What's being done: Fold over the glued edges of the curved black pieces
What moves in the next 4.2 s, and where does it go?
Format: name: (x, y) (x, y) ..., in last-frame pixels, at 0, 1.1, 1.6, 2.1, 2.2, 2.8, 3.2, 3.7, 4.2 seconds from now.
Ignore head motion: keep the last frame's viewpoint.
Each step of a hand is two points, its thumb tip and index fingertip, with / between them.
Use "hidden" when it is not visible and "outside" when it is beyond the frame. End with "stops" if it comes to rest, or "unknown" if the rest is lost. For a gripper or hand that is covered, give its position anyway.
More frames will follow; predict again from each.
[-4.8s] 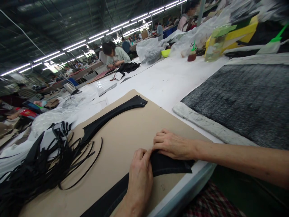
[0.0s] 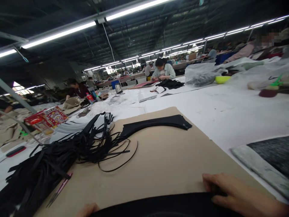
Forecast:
curved black fabric piece: (156, 206) (154, 123) (172, 122) stops
right hand: (218, 197)/(212, 195) (174, 116)/(174, 114) outside unknown

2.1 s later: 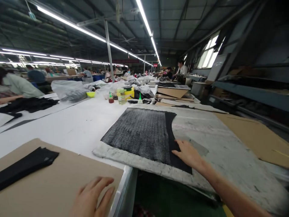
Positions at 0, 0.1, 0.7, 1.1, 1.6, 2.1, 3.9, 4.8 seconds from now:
curved black fabric piece: (169, 130) (169, 130) (173, 132) (176, 130) (176, 130) (176, 131) hidden (68, 123)
left hand: (116, 185)/(119, 182) (125, 183)/(129, 182) (165, 181)/(172, 182) (177, 183)/(183, 173) (180, 188)/(185, 178) (181, 192)/(187, 183) (175, 160)/(176, 157) (68, 163)/(91, 166)
right hand: (174, 150)/(175, 141) (176, 151)/(177, 142) (185, 156)/(180, 143) (185, 147)/(177, 145) (191, 152)/(182, 146) (186, 155)/(182, 145) unknown

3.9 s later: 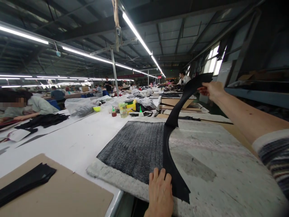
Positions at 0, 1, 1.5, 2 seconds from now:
left hand: (170, 185)/(172, 180) (45, 186)/(71, 189) unknown

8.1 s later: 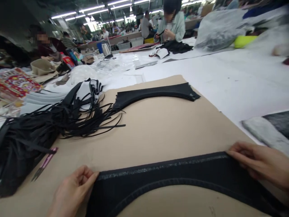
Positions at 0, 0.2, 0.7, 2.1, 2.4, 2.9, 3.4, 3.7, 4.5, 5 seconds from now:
curved black fabric piece: (169, 173) (171, 172) (180, 174) (167, 175) (170, 175) (169, 175) (173, 175) (166, 179) (157, 182) (159, 180)
thin black strip: (169, 166) (170, 166) (180, 166) (166, 169) (169, 169) (168, 169) (174, 168) (165, 171) (157, 174) (160, 172)
left hand: (98, 171)/(89, 183) (98, 172)/(97, 160) (106, 180)/(126, 172) (144, 180)/(163, 170) (146, 179)/(167, 168) (149, 179)/(167, 167) (150, 182)/(165, 167) (152, 189)/(162, 169) (78, 189)/(95, 174) (93, 180)/(99, 179)
right hand: (228, 152)/(233, 158) (225, 149)/(231, 157) (229, 151)/(232, 160) (240, 150)/(237, 152) (223, 180)/(194, 164) (249, 171)/(221, 158) (200, 177)/(177, 165) (191, 178)/(169, 167) (186, 173)/(162, 166) (123, 176)/(122, 176)

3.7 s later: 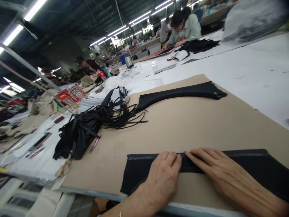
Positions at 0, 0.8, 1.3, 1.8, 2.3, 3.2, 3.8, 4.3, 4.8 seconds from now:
curved black fabric piece: (185, 163) (177, 163) (179, 163) (178, 162) (179, 162) stops
thin black strip: (185, 157) (177, 157) (180, 157) (178, 157) (180, 157) (181, 157) (181, 158) (182, 159) hidden
left hand: (173, 170)/(181, 156) (119, 160)/(128, 153) (127, 157)/(131, 156) (127, 157)/(132, 158) (127, 156)/(133, 159) (129, 162)/(134, 161) (124, 169)/(133, 161) (133, 166)/(141, 158) (133, 169)/(143, 158)
right hand: (210, 164)/(188, 154) (205, 161)/(181, 151) (148, 156)/(148, 157) (144, 154)/(141, 156) (142, 156)/(140, 158) (146, 161)/(143, 164) (144, 164)/(143, 165) (144, 164)/(142, 165) (153, 163)/(157, 166)

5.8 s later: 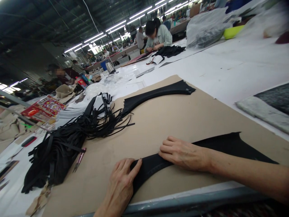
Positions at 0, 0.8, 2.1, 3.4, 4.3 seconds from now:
curved black fabric piece: (169, 157) (169, 157) (171, 158) (180, 153) (173, 159)
left hand: (130, 170)/(142, 159) (154, 165)/(167, 154) (177, 157)/(189, 146) (180, 154)/(199, 142) (167, 165)/(178, 154)
right hand: (164, 158)/(165, 158) (175, 155)/(178, 156) (201, 148)/(198, 147) (257, 140)/(233, 136) (246, 159)/(228, 141)

